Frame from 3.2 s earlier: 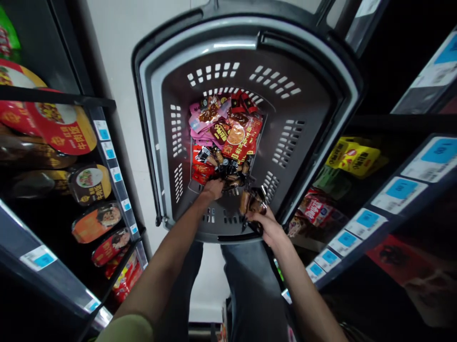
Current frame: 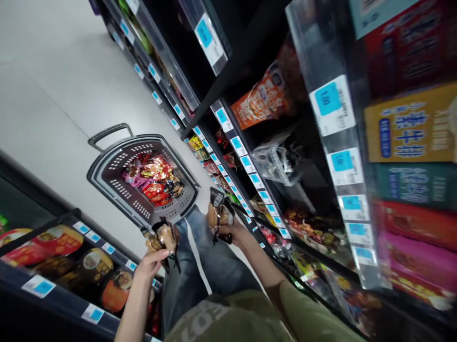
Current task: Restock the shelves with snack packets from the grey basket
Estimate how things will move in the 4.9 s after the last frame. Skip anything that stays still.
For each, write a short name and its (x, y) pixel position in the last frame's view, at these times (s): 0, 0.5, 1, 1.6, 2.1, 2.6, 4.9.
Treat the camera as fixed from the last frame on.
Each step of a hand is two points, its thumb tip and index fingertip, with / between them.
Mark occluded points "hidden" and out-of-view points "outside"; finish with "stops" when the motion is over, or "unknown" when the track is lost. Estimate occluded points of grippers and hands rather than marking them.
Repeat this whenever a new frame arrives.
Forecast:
bunch of black and brown snack packets: (220, 216) (317, 208) hidden hidden hidden hidden hidden
bunch of black and brown snack packets: (163, 240) (177, 248) (205, 236) (289, 217) hidden hidden hidden
left hand: (168, 249)/(170, 241) (184, 256)/(185, 244) (215, 243)/(209, 231) (292, 247)/(292, 207) (219, 223)/(222, 213) (149, 229)/(153, 225) (155, 194)/(156, 190)
right hand: (214, 229)/(214, 213) (302, 203)/(308, 203) (322, 202)/(321, 193) (288, 225)/(282, 225) unknown

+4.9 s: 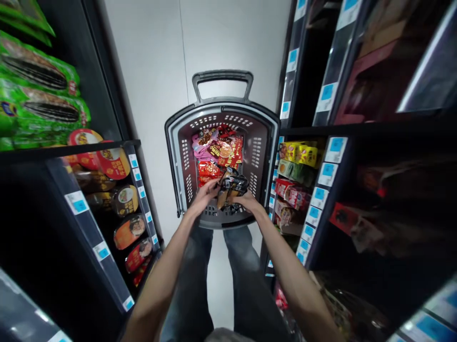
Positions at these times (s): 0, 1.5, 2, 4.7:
bunch of black and brown snack packets: (226, 189) outside outside hidden
bunch of black and brown snack packets: (239, 186) outside (314, 330) hidden
left hand: (220, 186)/(221, 177) outside/(209, 292) outside/(179, 284) unknown
right hand: (227, 198)/(228, 187) outside/(276, 339) (312, 335)/(307, 298) unknown

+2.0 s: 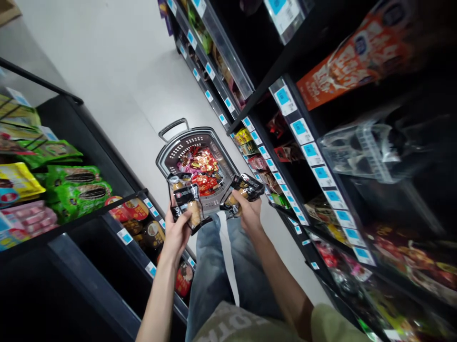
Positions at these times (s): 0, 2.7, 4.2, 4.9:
bunch of black and brown snack packets: (186, 202) (349, 225) hidden hidden
left hand: (192, 208)/(177, 192) (348, 249)/(344, 213) (205, 192)/(201, 179) (207, 189)/(206, 183)
right hand: (233, 190)/(239, 187) (346, 234)/(315, 221) unknown

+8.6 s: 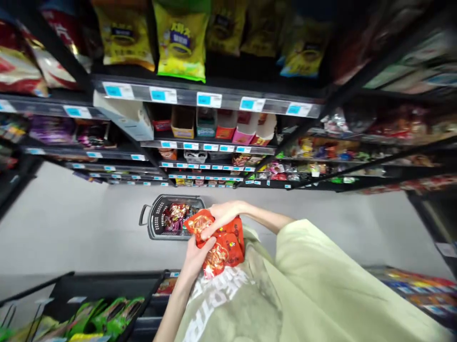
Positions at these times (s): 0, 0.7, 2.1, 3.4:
bunch of red snack packets: (218, 241) (283, 241) (328, 245) (303, 225)
left hand: (214, 237)/(209, 230) (273, 234)/(254, 213) (314, 249)/(307, 254) (297, 223)/(283, 213)
right hand: (211, 240)/(203, 230) (276, 231)/(262, 223) (328, 232)/(300, 225) (300, 225)/(280, 216)

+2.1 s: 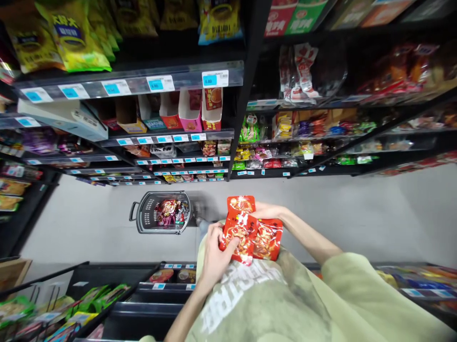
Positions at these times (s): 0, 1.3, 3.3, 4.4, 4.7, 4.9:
bunch of red snack packets: (250, 233) (217, 212) (199, 216) (202, 204) (201, 202) (197, 212)
left hand: (233, 238)/(224, 244) (196, 210)/(193, 200) (183, 114)/(179, 118) (194, 222)/(203, 206) (194, 220)/(207, 202) (202, 198)/(212, 176)
right hand: (247, 219)/(233, 213) (218, 213)/(211, 204) (200, 203)/(203, 202) (204, 195)/(205, 196) (205, 193)/(205, 195) (202, 195)/(204, 194)

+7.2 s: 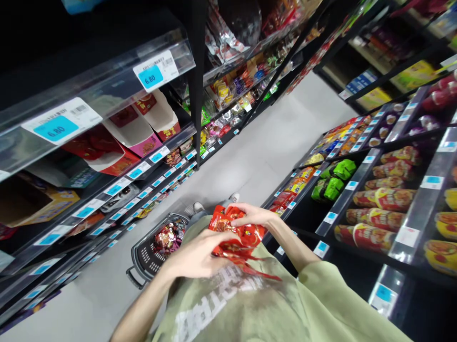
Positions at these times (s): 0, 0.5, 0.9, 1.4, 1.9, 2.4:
red snack packet: hidden hidden hidden hidden (75, 176) (93, 155)
left hand: (227, 258)/(246, 246) (224, 247)/(244, 233) (237, 258)/(234, 239) (239, 269)/(244, 240) (99, 175)/(71, 176) (110, 152)/(91, 147)
right hand: (232, 225)/(226, 217) (233, 216)/(227, 215) (228, 217)/(225, 218) (226, 225)/(220, 220) (226, 226)/(220, 222) (233, 224)/(228, 222)

